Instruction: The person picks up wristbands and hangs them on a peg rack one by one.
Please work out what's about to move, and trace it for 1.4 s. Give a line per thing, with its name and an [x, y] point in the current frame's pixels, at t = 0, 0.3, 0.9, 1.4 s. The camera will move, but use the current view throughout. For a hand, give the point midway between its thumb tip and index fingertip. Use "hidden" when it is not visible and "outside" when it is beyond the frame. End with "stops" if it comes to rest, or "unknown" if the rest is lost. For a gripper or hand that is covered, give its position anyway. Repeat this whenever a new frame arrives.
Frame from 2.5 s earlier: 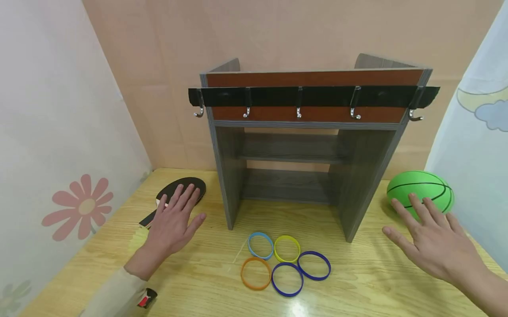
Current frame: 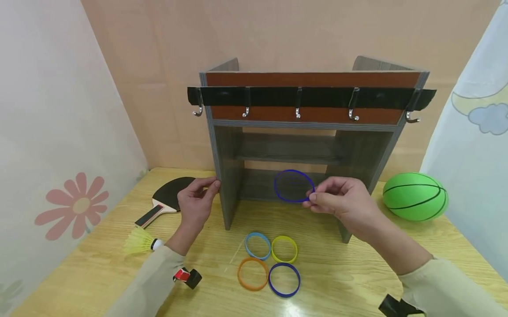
dark blue wristband: [294, 187] [270, 169] [219, 136] [206, 124]
right hand: [319, 200] [293, 181] [244, 147] [226, 135]

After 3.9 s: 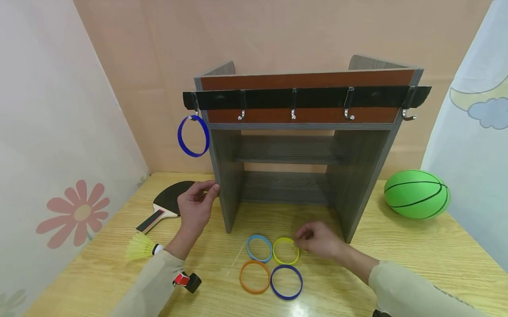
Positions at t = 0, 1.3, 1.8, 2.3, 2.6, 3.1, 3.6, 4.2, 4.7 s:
yellow wristband: [286, 251] [295, 248] [300, 239] [301, 207] [297, 190] [279, 172] [254, 143] [248, 126] [247, 132]
right hand: [300, 245] [311, 245] [319, 242] [324, 216] [321, 200] [306, 180] [280, 151] [273, 136] [270, 140]

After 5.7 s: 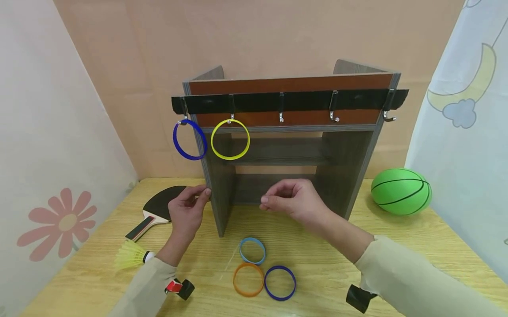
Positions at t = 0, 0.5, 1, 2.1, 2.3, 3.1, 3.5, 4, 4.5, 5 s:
dark blue wristband: [280, 283] [280, 283] [280, 283] [280, 283] [281, 284] [288, 289] [292, 285] [290, 255] [291, 219] [286, 168]
right hand: [267, 203] [285, 247] [294, 269] [292, 279] [292, 279] [304, 283] [313, 283] [316, 262] [318, 230] [311, 186]

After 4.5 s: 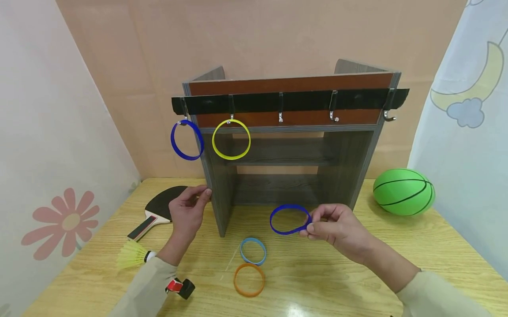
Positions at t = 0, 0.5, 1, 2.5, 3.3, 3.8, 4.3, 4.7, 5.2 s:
dark blue wristband: [291, 219] [285, 169] [293, 133] [280, 138] stops
right hand: [318, 231] [310, 187] [312, 156] [288, 207] [281, 262] [271, 276] [267, 280] stops

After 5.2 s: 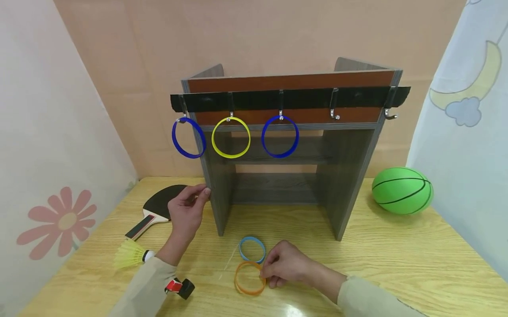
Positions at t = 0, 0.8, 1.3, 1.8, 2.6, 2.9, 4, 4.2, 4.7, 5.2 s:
orange wristband: [250, 278] [260, 282] [278, 247] [298, 199] [341, 134] [337, 130] [330, 136] stops
right hand: [266, 279] [276, 277] [302, 253] [324, 215] [354, 160] [350, 154] [337, 162] [330, 173] [294, 212] [281, 239]

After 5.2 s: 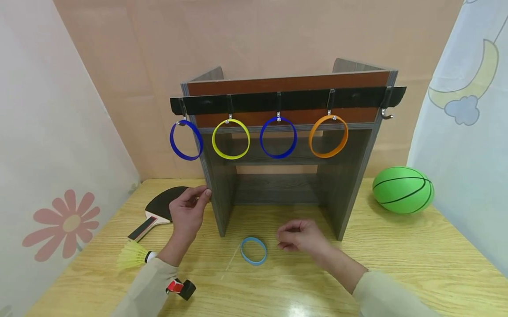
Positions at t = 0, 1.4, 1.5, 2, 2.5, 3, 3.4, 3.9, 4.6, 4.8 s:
light blue wristband: [254, 251] [253, 251] [254, 251] [253, 254] [267, 260] [291, 235] [309, 217] [357, 165] [384, 125] [385, 125]
right hand: [281, 239] [265, 256] [266, 257] [269, 255] [284, 264] [312, 242] [337, 225] [380, 186] [403, 147] [401, 146]

